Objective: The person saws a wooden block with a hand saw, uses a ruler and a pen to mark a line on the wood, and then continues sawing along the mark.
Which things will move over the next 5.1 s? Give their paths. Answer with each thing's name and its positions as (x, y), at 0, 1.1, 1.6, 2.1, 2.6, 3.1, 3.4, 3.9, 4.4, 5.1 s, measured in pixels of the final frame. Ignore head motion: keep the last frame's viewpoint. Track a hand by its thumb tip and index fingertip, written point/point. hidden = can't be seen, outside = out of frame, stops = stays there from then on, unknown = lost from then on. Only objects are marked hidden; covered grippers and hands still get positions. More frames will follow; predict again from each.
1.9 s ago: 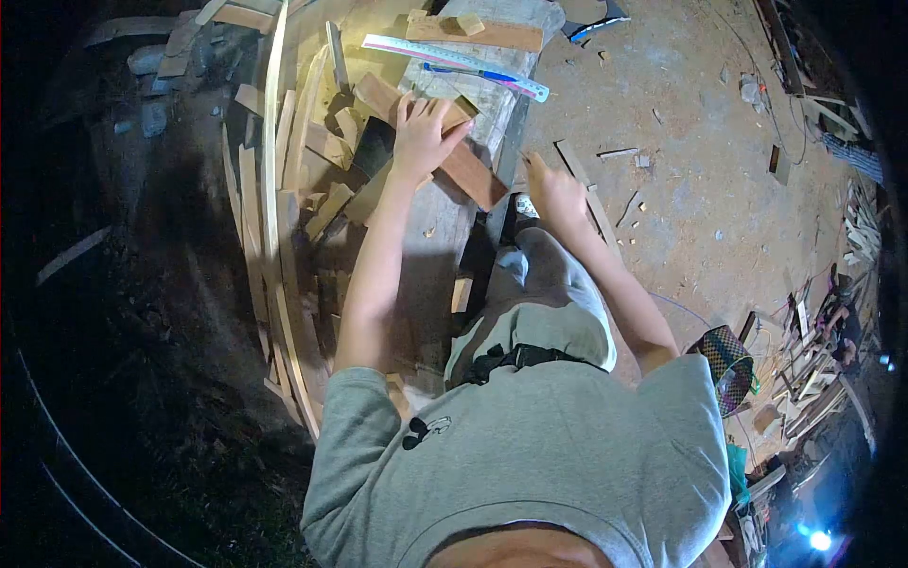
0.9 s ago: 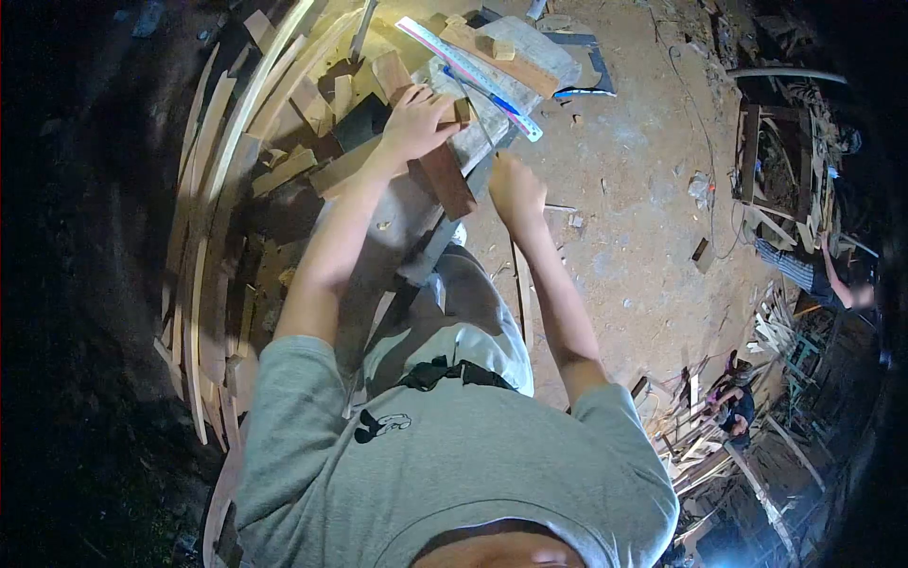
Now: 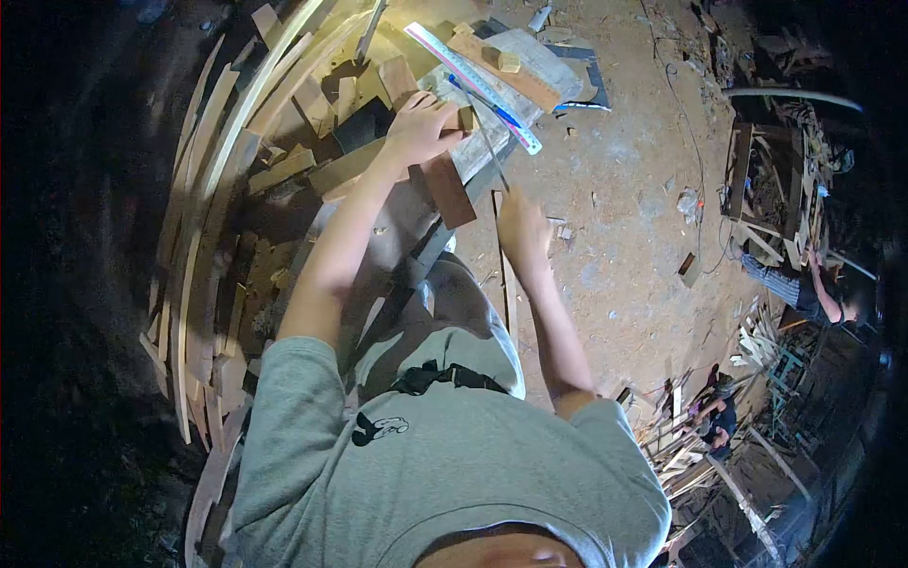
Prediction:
hand saw blade with blue wrapped handle: (488, 143) (480, 109) (485, 127) (476, 106) (491, 134) (495, 144) (487, 128) (495, 155) (492, 134) (495, 157)
right hand: (510, 202)/(511, 198) (502, 178)/(505, 174) (496, 191)/(499, 195) (496, 162)/(501, 159) (509, 195)/(514, 193) (506, 201)/(511, 201) (499, 188)/(504, 190) (507, 208)/(512, 209) (506, 195)/(510, 198) (516, 221)/(520, 210)

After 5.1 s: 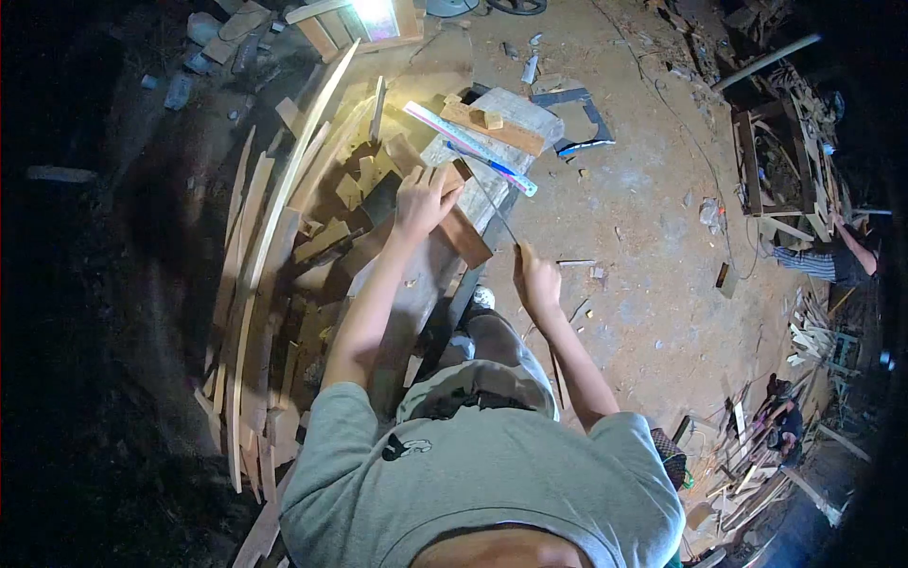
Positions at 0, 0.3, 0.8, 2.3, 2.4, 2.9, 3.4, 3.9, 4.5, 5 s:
hand saw blade with blue wrapped handle: (491, 203) (526, 193) (567, 290) (504, 207) (506, 206) (493, 193) (495, 204) (495, 201) (488, 185) (499, 200)
small light wooden block: (450, 177) (399, 188) (413, 357) (471, 178) stops
left hand: (457, 191)/(446, 165) (414, 202)/(392, 163) (424, 352)/(404, 341) (480, 189)/(467, 171) (480, 187)/(468, 171) (479, 186)/(466, 172) (482, 187)/(470, 174) (481, 189)/(469, 172) (481, 183)/(468, 170) (478, 181)/(465, 169)
right hand: (519, 255)/(522, 244) (524, 262)/(515, 268) (484, 356)/(462, 337) (534, 258)/(536, 249) (538, 257)/(539, 250) (514, 239)/(517, 232) (524, 254)/(525, 245) (518, 245)/(518, 235) (512, 227)/(514, 219) (521, 243)/(522, 236)

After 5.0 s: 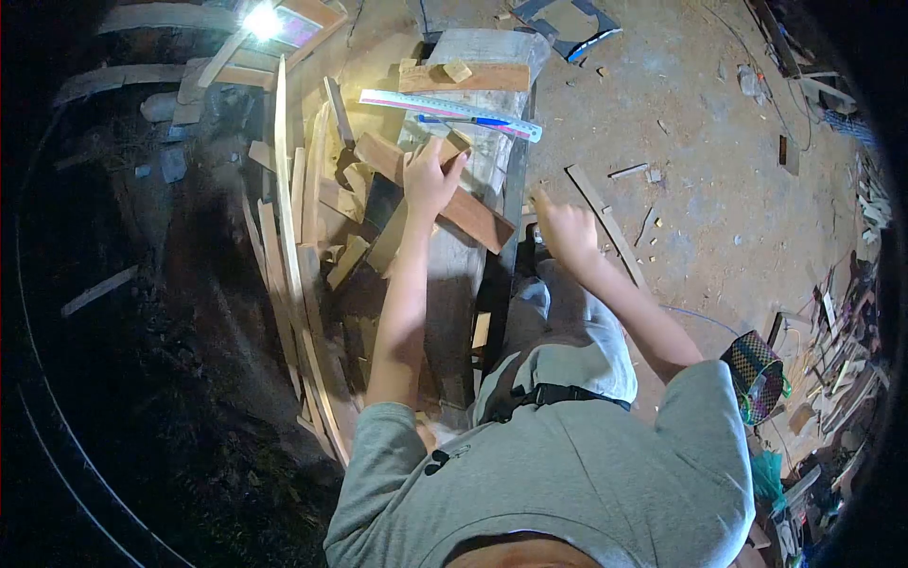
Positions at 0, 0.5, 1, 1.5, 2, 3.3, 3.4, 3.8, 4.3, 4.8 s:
hand saw blade with blue wrapped handle: (497, 165) (505, 158) (494, 155) (474, 142) (547, 159) (514, 189) (515, 190) (506, 185) (501, 179) (494, 174)
left hand: (463, 153)/(443, 145) (468, 150)/(448, 141) (468, 150)/(449, 139) (465, 146)/(449, 143) (461, 147)/(436, 136) (467, 169)/(447, 157) stops
right hand: (540, 207)/(539, 198) (564, 202)/(560, 190) (545, 200)/(545, 190) (523, 181)/(522, 171) (562, 226)/(560, 231) (568, 231)/(567, 217) (570, 231)/(570, 219) (558, 227)/(558, 217) (551, 222)/(549, 211) (538, 217)/(540, 206)

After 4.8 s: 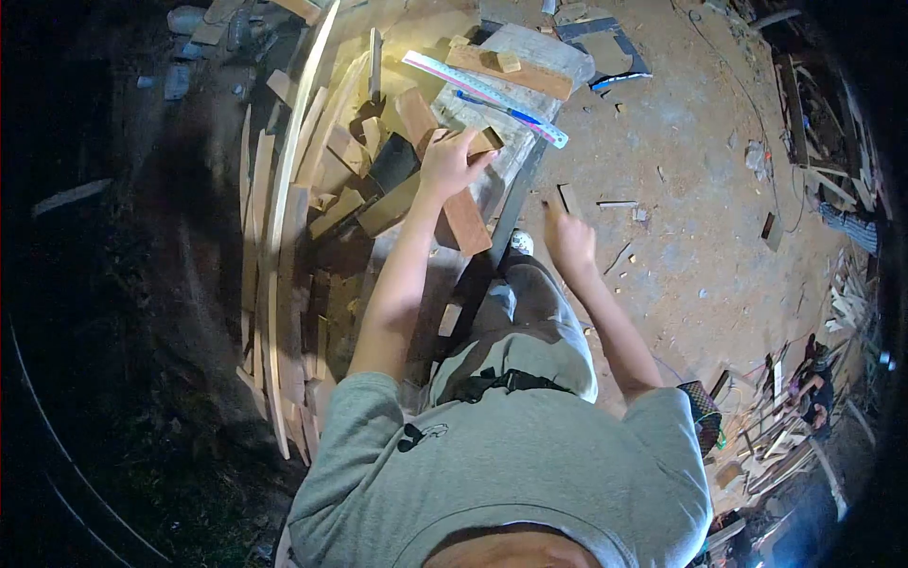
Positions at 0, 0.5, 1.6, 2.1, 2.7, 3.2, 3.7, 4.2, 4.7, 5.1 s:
hand saw blade with blue wrapped handle: (516, 165) (521, 162) (523, 169) (525, 169) (518, 158) (514, 151) (507, 142) (496, 129) (494, 128) (486, 120)
right hand: (547, 215)/(551, 205) (553, 218)/(559, 214) (554, 223)/(557, 219) (557, 224)/(562, 223) (550, 212)/(552, 201) (548, 210)/(553, 206) (541, 198)/(544, 194) (527, 179)/(532, 176) (525, 177)/(528, 170) (522, 167)/(523, 159)

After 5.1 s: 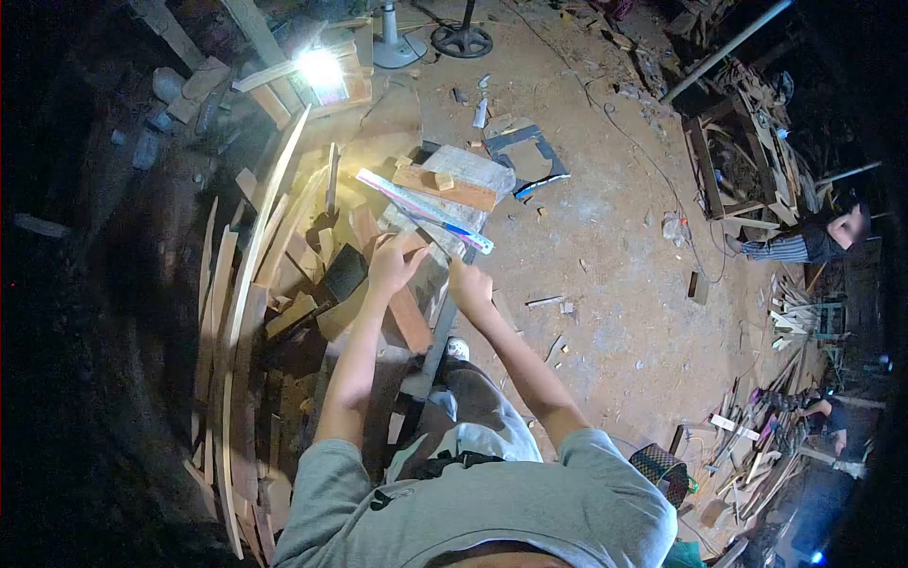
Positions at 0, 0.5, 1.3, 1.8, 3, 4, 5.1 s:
hand saw blade with blue wrapped handle: (426, 233) (431, 239) (433, 243) (426, 230) (414, 220) (419, 228) (556, 261)
small light wooden block: (413, 243) (419, 248) (416, 249) (417, 248) (416, 246) (414, 246) (418, 286)
left hand: (429, 251)/(416, 240) (430, 256)/(419, 240) (429, 257)/(416, 242) (428, 255)/(415, 241) (426, 258)/(412, 238) (430, 257)/(414, 237) (435, 300)/(409, 269)
right hand: (456, 273)/(456, 266) (459, 280)/(461, 279) (464, 285)/(466, 281) (454, 277)/(456, 273) (445, 263)/(447, 261) (451, 274)/(456, 271) (549, 326)/(553, 328)

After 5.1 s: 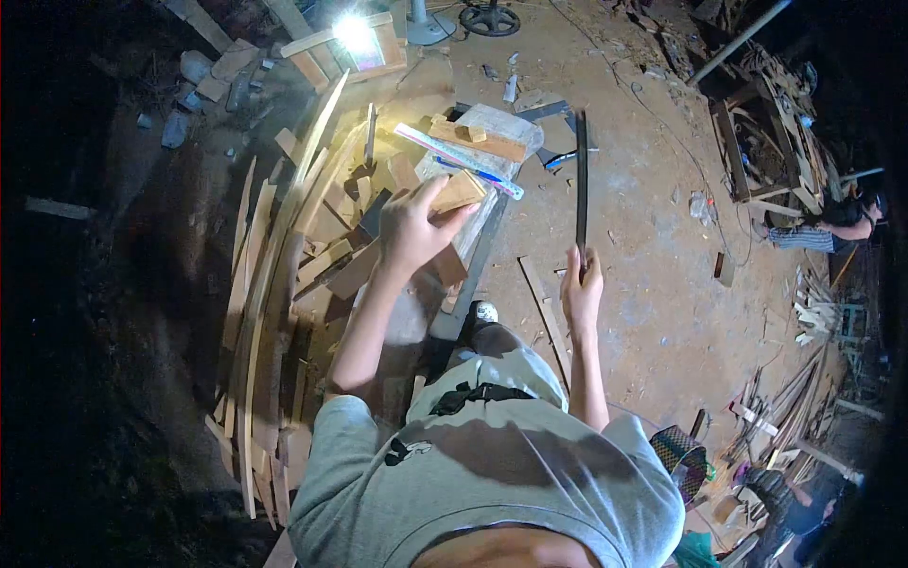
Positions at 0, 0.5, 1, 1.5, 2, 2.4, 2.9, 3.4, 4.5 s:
hand saw blade with blue wrapped handle: (582, 192) (538, 247) (557, 230) (561, 229) (459, 207) (498, 186) (523, 181) (500, 183) (481, 223)
small light wooden block: (455, 193) (419, 257) (455, 297) (473, 327) (417, 336) (454, 287) (483, 245) (449, 193) (452, 194)
left hand: (471, 206)/(448, 178) (442, 276)/(406, 244) (496, 306)/(472, 279) (518, 334)/(514, 312) (474, 324)/(457, 315) (491, 279)/(482, 278) (501, 251)/(489, 242) (458, 201)/(439, 185) (458, 204)/(443, 191)
right hand: (576, 251)/(580, 257) (534, 280)/(534, 286) (532, 309)/(537, 304) (519, 314)/(524, 297) (606, 285)/(501, 275) (521, 268)/(485, 256) (512, 232)/(485, 233) (507, 245)/(512, 251) (507, 264)/(510, 256)

